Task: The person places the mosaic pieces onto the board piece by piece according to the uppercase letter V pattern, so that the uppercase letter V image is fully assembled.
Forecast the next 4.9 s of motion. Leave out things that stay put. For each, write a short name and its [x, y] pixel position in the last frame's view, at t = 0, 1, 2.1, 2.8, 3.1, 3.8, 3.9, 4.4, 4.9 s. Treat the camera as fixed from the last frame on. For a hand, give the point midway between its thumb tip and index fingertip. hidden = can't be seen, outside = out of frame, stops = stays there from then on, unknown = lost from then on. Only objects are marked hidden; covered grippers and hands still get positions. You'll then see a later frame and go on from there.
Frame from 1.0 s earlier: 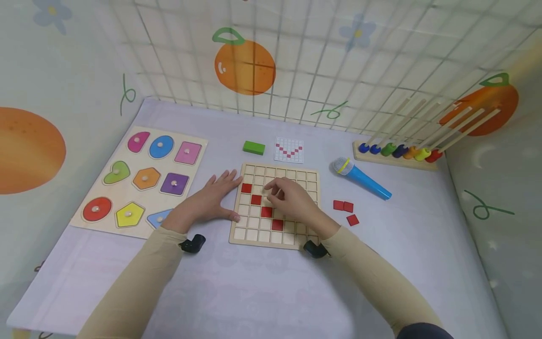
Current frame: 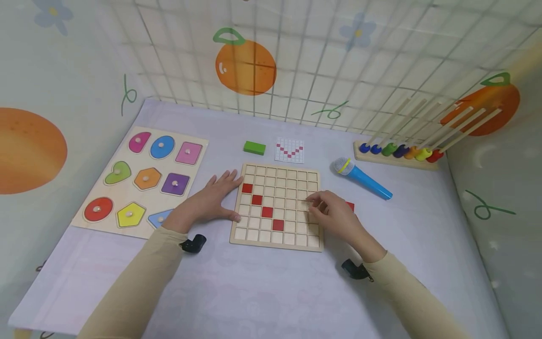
red square mosaic tile: [339, 205] [338, 205] [339, 207] [338, 207] [338, 207] [331, 209] [329, 210] [322, 209] [310, 211]
right hand: [307, 205] [338, 205] [336, 208] [337, 207] [336, 207] [330, 208] [328, 209] [320, 209] [308, 210]

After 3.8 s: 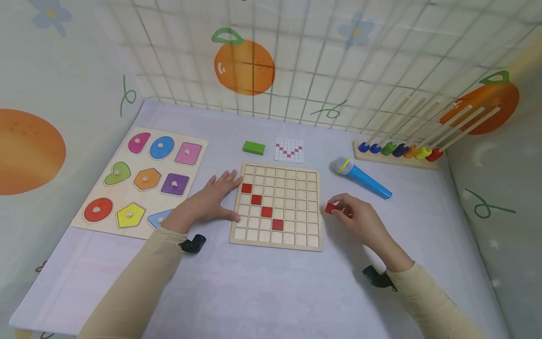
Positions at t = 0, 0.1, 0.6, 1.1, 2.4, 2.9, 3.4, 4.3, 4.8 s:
red square mosaic tile: [330, 208] [329, 209] [322, 209] [309, 211] [290, 214] stops
right hand: [329, 208] [328, 208] [320, 208] [307, 210] [286, 215] [287, 216] [287, 216] [289, 214] [304, 214]

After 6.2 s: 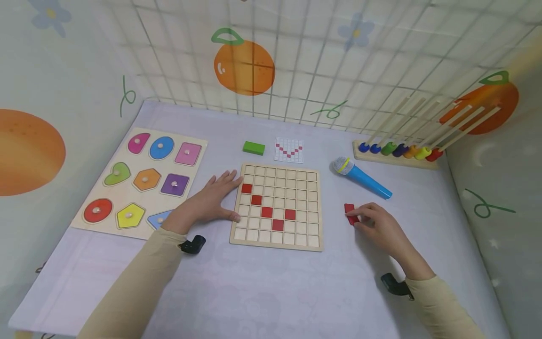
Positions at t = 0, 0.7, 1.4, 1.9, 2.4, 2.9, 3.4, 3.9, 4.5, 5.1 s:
red square mosaic tile: [352, 219] [346, 221] [345, 221] [340, 217] [329, 214] [315, 211] [305, 207] [302, 204] stops
right hand: [350, 220] [342, 222] [341, 222] [338, 217] [327, 214] [313, 210] [303, 207] [299, 204] stops

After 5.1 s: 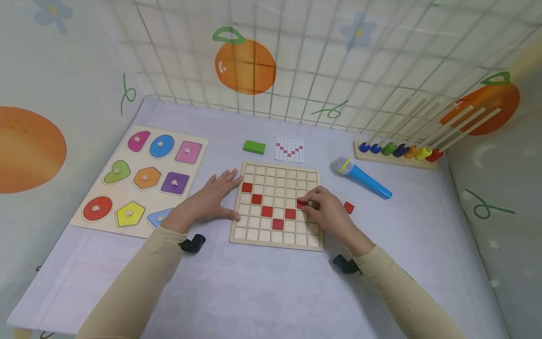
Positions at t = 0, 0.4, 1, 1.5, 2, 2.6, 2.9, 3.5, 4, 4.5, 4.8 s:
right hand: [298, 205] [298, 204] [303, 204] [302, 206] [309, 205] [334, 206] [342, 206] stops

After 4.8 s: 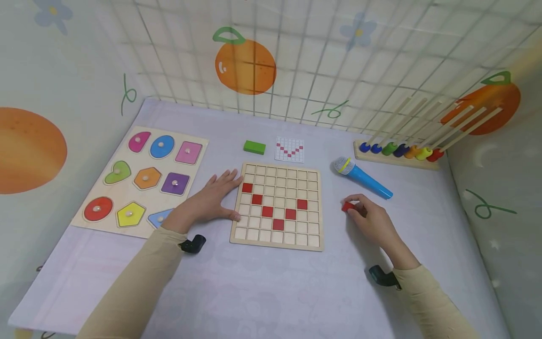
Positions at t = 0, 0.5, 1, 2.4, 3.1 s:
red square mosaic tile: [347, 207] [341, 202] [327, 199] [312, 194] [312, 194]
right hand: [345, 206] [340, 202] [328, 199] [312, 195] [311, 196]

